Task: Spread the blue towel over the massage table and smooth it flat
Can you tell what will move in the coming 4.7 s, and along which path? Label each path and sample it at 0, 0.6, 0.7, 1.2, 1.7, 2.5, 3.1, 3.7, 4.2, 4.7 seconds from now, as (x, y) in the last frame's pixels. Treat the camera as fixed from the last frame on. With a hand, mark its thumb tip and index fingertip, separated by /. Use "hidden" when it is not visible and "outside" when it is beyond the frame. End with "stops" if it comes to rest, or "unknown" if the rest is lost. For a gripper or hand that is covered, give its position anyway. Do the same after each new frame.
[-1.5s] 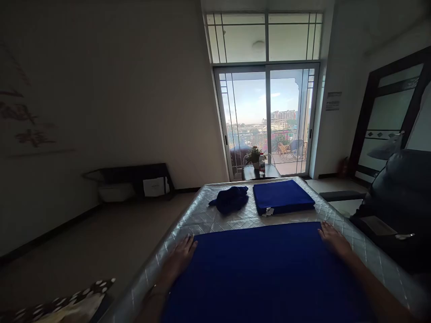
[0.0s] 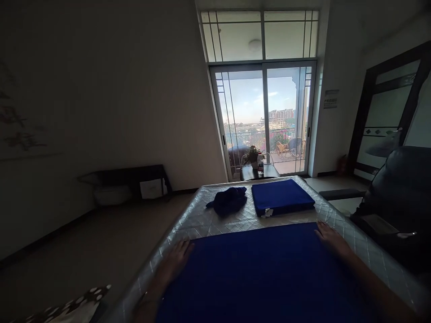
left hand: (191, 249)/(192, 240) (190, 248)/(189, 239) (190, 248)/(189, 239) (193, 245)/(193, 238) (198, 250)/(198, 239) (197, 251)/(197, 239) (198, 251)/(197, 239) (197, 252)/(198, 240) (194, 255)/(200, 242) (223, 237)/(219, 232)
right hand: (316, 232)/(317, 223) (318, 232)/(319, 223) (318, 233)/(319, 223) (319, 232)/(318, 222) (315, 234)/(314, 225) (316, 234)/(314, 225) (305, 233)/(302, 224) (257, 244)/(258, 231) (307, 232)/(307, 223) (309, 233)/(309, 223)

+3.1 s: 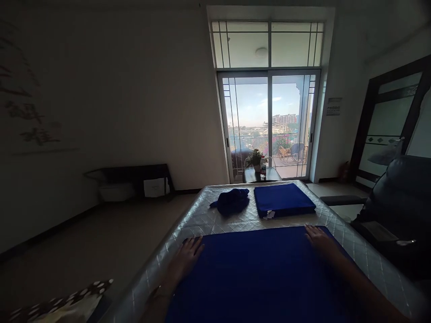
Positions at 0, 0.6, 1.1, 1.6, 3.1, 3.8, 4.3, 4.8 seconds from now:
left hand: (202, 248)/(201, 237) (201, 249)/(202, 238) (198, 252)/(204, 240) (226, 236)/(222, 231) (194, 244)/(192, 236) (253, 245)/(255, 235) (198, 246)/(198, 237) (199, 247)/(196, 237)
right hand: (306, 236)/(303, 227) (259, 244)/(260, 232) (308, 235)/(308, 227) (309, 236)/(309, 227) (317, 233)/(318, 226) (266, 242)/(266, 231) (318, 236)/(319, 227) (318, 235)/(320, 227)

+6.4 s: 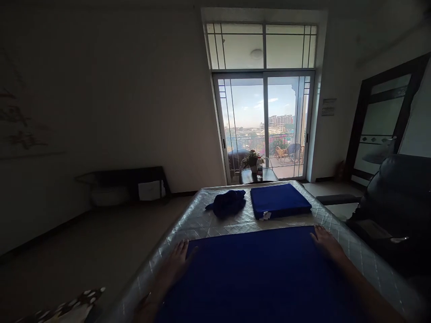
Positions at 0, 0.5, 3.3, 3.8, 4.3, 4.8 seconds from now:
flat blue towel: (261, 275) (259, 278) (261, 284) (260, 281) (260, 278) (262, 272)
left hand: (196, 249)/(187, 240) (236, 247)/(231, 237) (259, 311)/(257, 276) unknown
right hand: (312, 235)/(315, 226) (279, 242)/(279, 231) (262, 299)/(259, 272) unknown

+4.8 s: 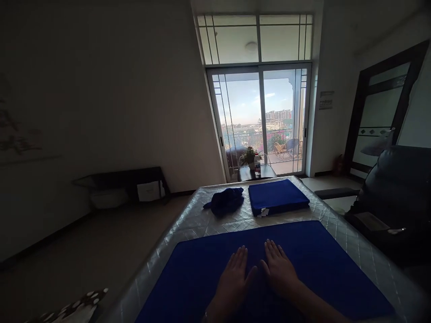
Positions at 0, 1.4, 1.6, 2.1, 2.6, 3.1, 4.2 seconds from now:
left hand: (254, 272)/(248, 253) (192, 272)/(190, 257) (223, 256)/(220, 243) (255, 244)/(251, 233) (192, 251)/(192, 240) (189, 251)/(183, 242) (188, 250)/(184, 242)
right hand: (260, 262)/(264, 246) (314, 251)/(309, 239) (277, 247)/(275, 235) (253, 245)/(252, 232) (309, 233)/(308, 225) (310, 232)/(312, 223) (311, 232)/(312, 223)

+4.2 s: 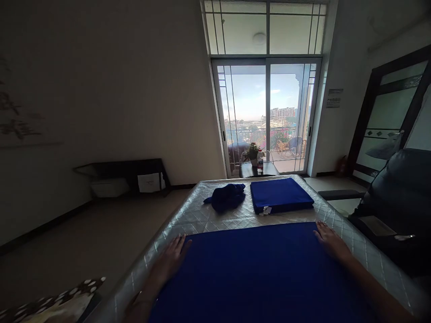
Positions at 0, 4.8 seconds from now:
right hand: (316, 233)/(317, 223) (261, 218)/(256, 222)

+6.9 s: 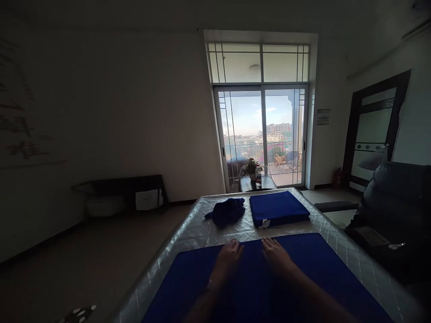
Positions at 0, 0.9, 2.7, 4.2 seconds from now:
right hand: (266, 251)/(263, 241) (309, 243)/(310, 234) (268, 249)/(266, 238) (311, 243)/(309, 234)

